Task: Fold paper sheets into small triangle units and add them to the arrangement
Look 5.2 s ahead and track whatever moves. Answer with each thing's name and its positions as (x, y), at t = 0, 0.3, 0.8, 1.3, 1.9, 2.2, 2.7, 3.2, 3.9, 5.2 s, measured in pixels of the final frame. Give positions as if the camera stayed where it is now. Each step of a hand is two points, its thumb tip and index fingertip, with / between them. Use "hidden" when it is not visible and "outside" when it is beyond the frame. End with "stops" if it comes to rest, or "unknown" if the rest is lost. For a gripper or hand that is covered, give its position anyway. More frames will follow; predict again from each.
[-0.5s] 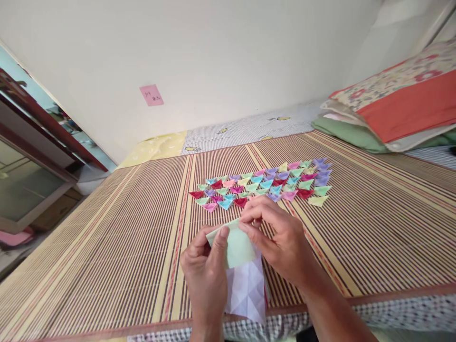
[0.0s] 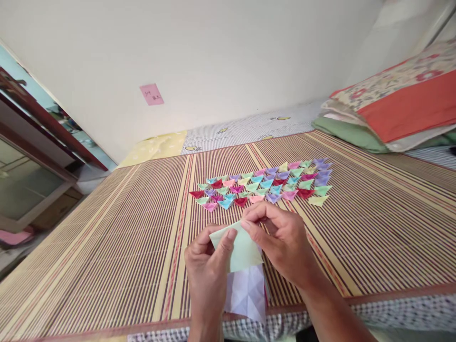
light green folded paper: (239, 247) (237, 247) (238, 246) (238, 244) (239, 252) (235, 228) (221, 230) (231, 231) (234, 228) (235, 233)
left hand: (235, 229)/(231, 234) (232, 228)/(229, 234) (234, 227)/(236, 238) (221, 226)/(225, 254) (239, 232)/(232, 247) (247, 232)/(240, 232) (221, 226)/(219, 223) (225, 228)/(210, 220) (218, 232)/(220, 228) (225, 225)/(219, 233)
right hand: (244, 220)/(246, 228) (243, 218)/(242, 220) (240, 218)/(242, 234) (243, 216)/(244, 229) (233, 227)/(244, 237) (243, 208)/(248, 222) (234, 219)/(238, 232) (235, 218)/(240, 230) (240, 214)/(244, 226) (236, 214)/(247, 228)

